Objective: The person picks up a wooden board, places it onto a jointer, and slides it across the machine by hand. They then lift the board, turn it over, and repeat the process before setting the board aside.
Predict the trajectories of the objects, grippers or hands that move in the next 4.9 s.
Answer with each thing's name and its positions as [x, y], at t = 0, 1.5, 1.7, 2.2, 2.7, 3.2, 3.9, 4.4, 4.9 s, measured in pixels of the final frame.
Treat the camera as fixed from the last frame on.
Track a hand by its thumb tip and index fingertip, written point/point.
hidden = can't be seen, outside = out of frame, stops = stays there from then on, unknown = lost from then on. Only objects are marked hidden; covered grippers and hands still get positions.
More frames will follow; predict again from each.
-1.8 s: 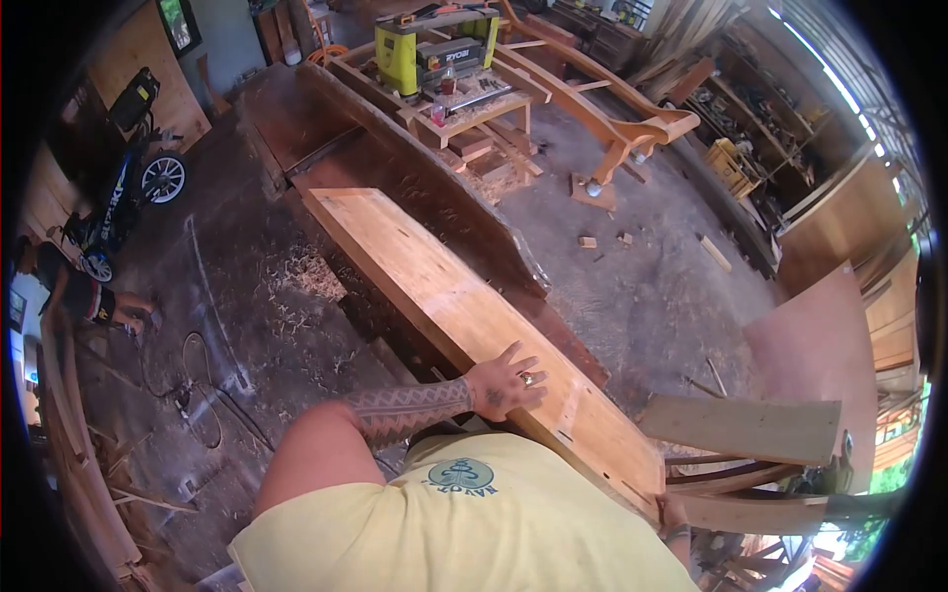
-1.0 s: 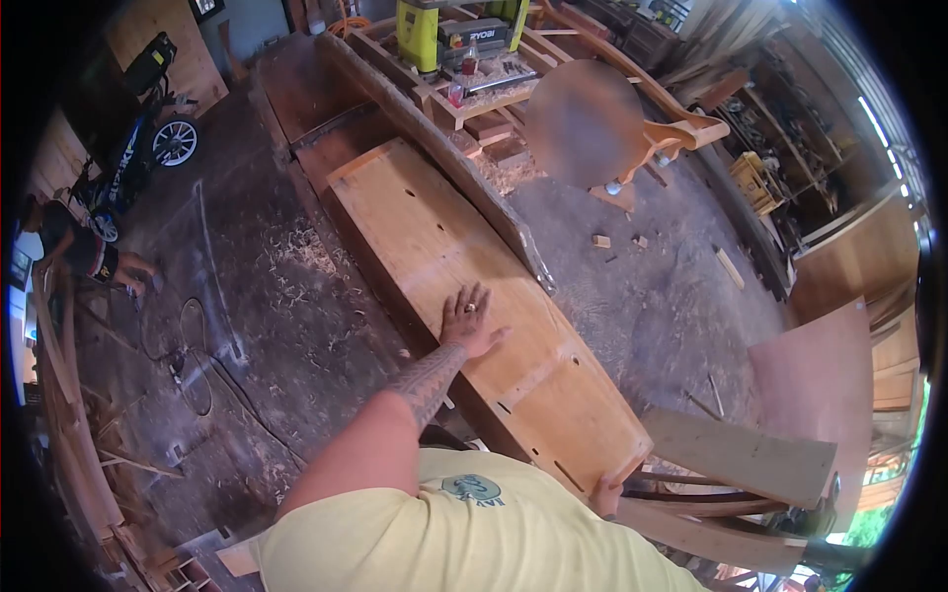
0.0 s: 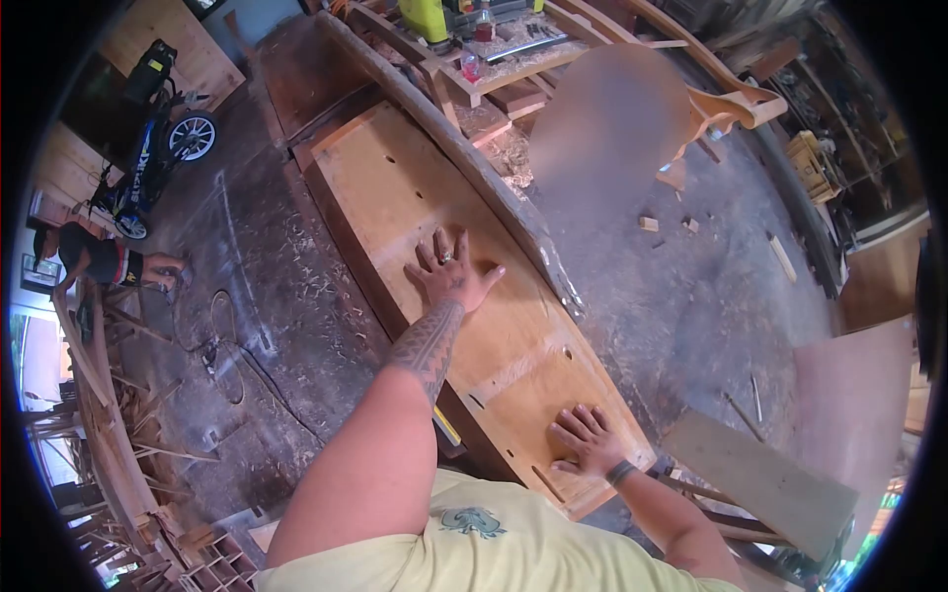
long light wooden board: [467, 293] [556, 415] [573, 424] [626, 428] [631, 435] [607, 422] [569, 365] [565, 314] [494, 250]
left hand: [498, 272]/[459, 231] [545, 494]/[582, 487] [581, 487]/[611, 479] [630, 477]/[651, 455] [617, 469]/[643, 445] [593, 473]/[622, 448] [600, 470]/[626, 447] [578, 400]/[610, 383] [519, 336]/[552, 305]
right hand: [555, 466]/[554, 425] [637, 502]/[611, 502] [648, 509]/[619, 525] [567, 542]/[563, 556] [608, 517]/[606, 517] [568, 517]/[565, 527] [611, 483]/[609, 481] [594, 447]/[631, 418] [563, 446]/[582, 420]

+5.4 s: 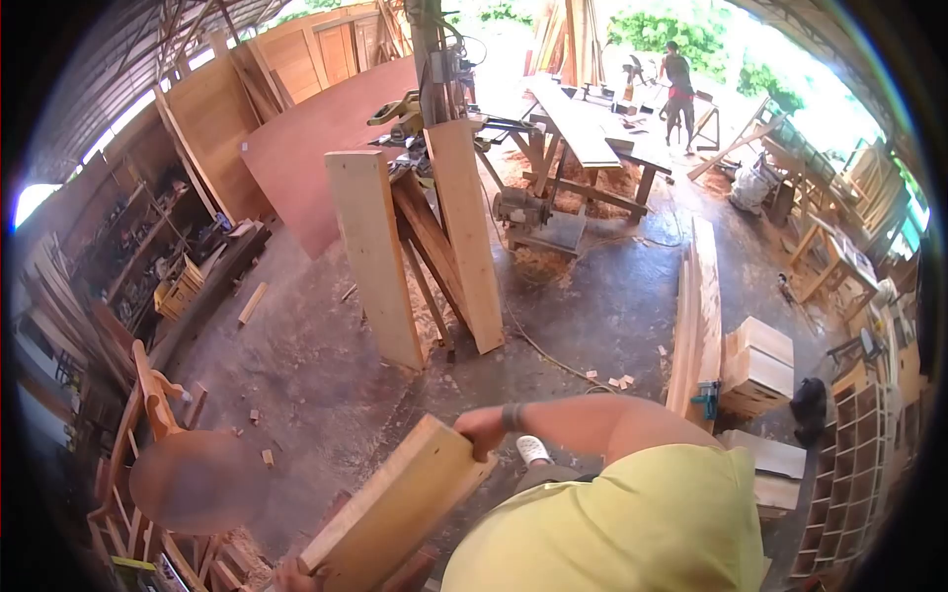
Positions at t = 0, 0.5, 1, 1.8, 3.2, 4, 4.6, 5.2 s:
long light wooden board: [363, 540] [276, 370] [274, 381] [415, 525] [358, 587] outside outside outside
left hand: [329, 563]/[293, 546] [159, 492]/[146, 476] unknown
right hand: [485, 460]/[457, 455] [477, 391]/[463, 385] [472, 422]/[479, 432] [549, 301]/[552, 291] [437, 451]/[434, 423] outside outside outside

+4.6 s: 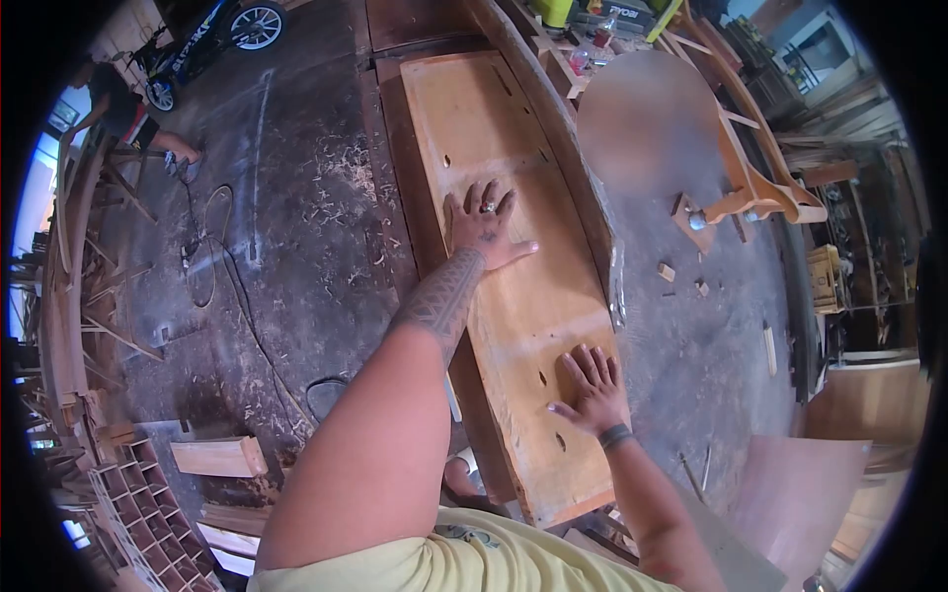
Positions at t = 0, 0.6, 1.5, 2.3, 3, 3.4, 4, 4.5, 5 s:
long light wooden board: [511, 266] [495, 206] [491, 198] [489, 199] [494, 210] [494, 211] [494, 203] [489, 193] [491, 195]
right hand: [549, 405]/[569, 354] [532, 344]/[553, 293] [529, 332]/[550, 284] [528, 321]/[545, 273] stops

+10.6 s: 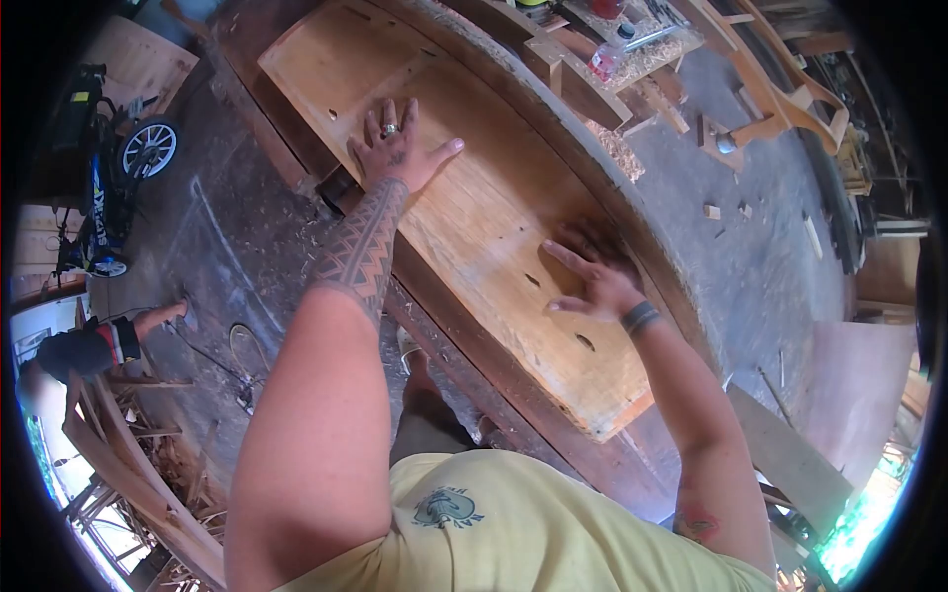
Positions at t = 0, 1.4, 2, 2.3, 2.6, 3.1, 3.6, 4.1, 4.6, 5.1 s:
long light wooden board: [456, 189] [457, 190] [455, 187] [455, 180] [457, 178] [463, 174] [461, 172] [446, 168] [442, 162] [435, 156]
right hand: [551, 309]/[547, 243] [551, 312]/[549, 245] [551, 313]/[549, 244] [551, 312]/[550, 244] [554, 313]/[551, 246] [556, 313]/[552, 248] [553, 306]/[549, 240] [544, 294]/[539, 229] [540, 284]/[534, 219] [534, 275]/[529, 210]

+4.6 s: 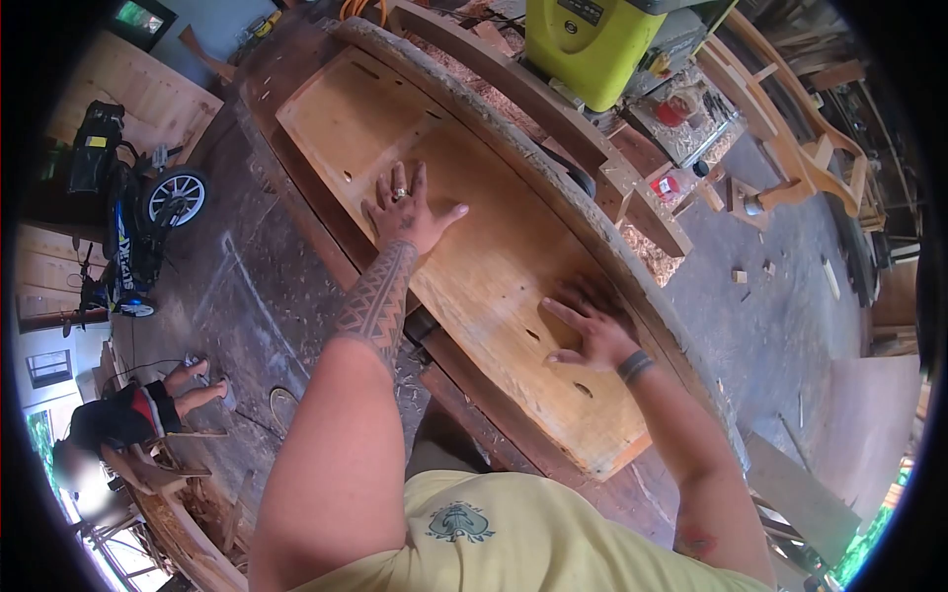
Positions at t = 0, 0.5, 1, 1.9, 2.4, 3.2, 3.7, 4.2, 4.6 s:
long light wooden board: [462, 249] [456, 243] [452, 236] [445, 225] [438, 217] [429, 217] [428, 216] [420, 208] [417, 204]
right hand: [550, 361]/[546, 302] [544, 353]/[541, 293] [541, 347]/[537, 284] [533, 335]/[527, 270] [527, 326]/[523, 262] [521, 323]/[518, 261] unknown

